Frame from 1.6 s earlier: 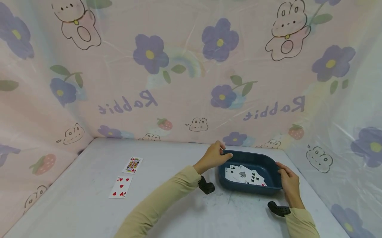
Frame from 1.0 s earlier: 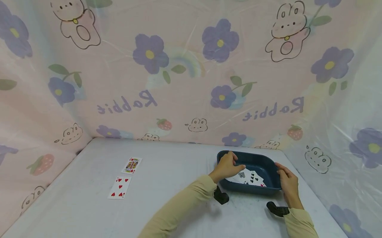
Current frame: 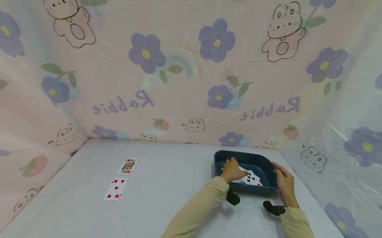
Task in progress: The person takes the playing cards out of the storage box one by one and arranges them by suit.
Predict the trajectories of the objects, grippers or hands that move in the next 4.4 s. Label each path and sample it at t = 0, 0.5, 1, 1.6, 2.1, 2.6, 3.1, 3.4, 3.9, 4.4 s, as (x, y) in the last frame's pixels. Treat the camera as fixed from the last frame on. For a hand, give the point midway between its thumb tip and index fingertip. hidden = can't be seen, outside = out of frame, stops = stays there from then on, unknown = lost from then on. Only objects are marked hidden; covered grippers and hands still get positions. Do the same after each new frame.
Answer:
ace of spades card: (242, 174) (241, 173) (241, 172) hidden hidden (243, 176) (246, 171) (246, 168) (246, 162) (243, 156)
left hand: (245, 170) (243, 173) (243, 177) (243, 179) (242, 179) (244, 175) (245, 169) (244, 166) (244, 162) (241, 156)

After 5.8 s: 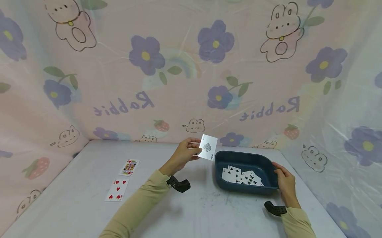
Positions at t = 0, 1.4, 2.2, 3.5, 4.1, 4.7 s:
ace of spades card: (207, 147) (163, 154) (151, 164) (150, 170) stops
left hand: (203, 146) (157, 155) (145, 165) (144, 169) (163, 158) (193, 155)

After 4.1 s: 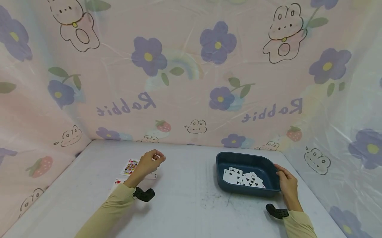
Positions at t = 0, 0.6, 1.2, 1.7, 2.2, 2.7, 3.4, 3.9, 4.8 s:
two of spades card: (232, 176) (232, 176) (232, 176) (232, 176) (232, 176) (236, 175) (240, 174) stops
left hand: (165, 158) (194, 156) (216, 157) (230, 159) (241, 170) (240, 174) (240, 174) (243, 178) (238, 177)

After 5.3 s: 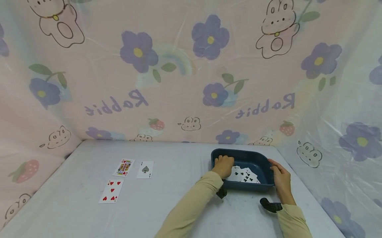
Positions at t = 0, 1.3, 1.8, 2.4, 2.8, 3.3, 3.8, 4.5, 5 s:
two of spades card: (234, 173) (234, 161) (227, 156) (212, 153) (198, 153) (177, 157) (161, 163) (145, 179) (139, 191)
left hand: (233, 170) (231, 158) (225, 153) (209, 149) (195, 150) (172, 154) (155, 162) (140, 177) (135, 188)

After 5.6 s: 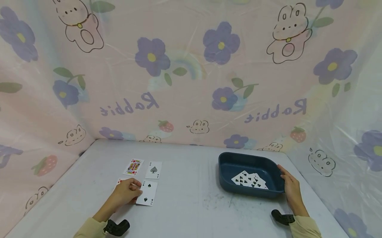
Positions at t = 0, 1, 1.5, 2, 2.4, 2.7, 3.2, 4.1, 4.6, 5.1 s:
left hand: (142, 192) (147, 182) (161, 175) (177, 169) (192, 166) (204, 164) (222, 164) (245, 167) (246, 173) (245, 176)

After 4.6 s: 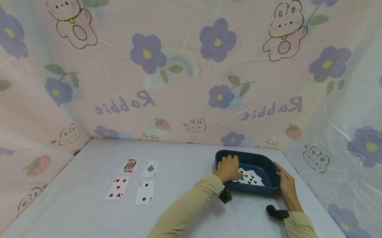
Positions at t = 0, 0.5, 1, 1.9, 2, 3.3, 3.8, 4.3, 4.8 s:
eight of clubs card: (241, 177) (241, 177) (242, 174) (242, 175) (242, 175) (243, 174) (247, 170) (244, 164) (241, 160)
left hand: (242, 171) (242, 173) (243, 177) (239, 179) (239, 178) (242, 171) (245, 170) (241, 165) (237, 159)

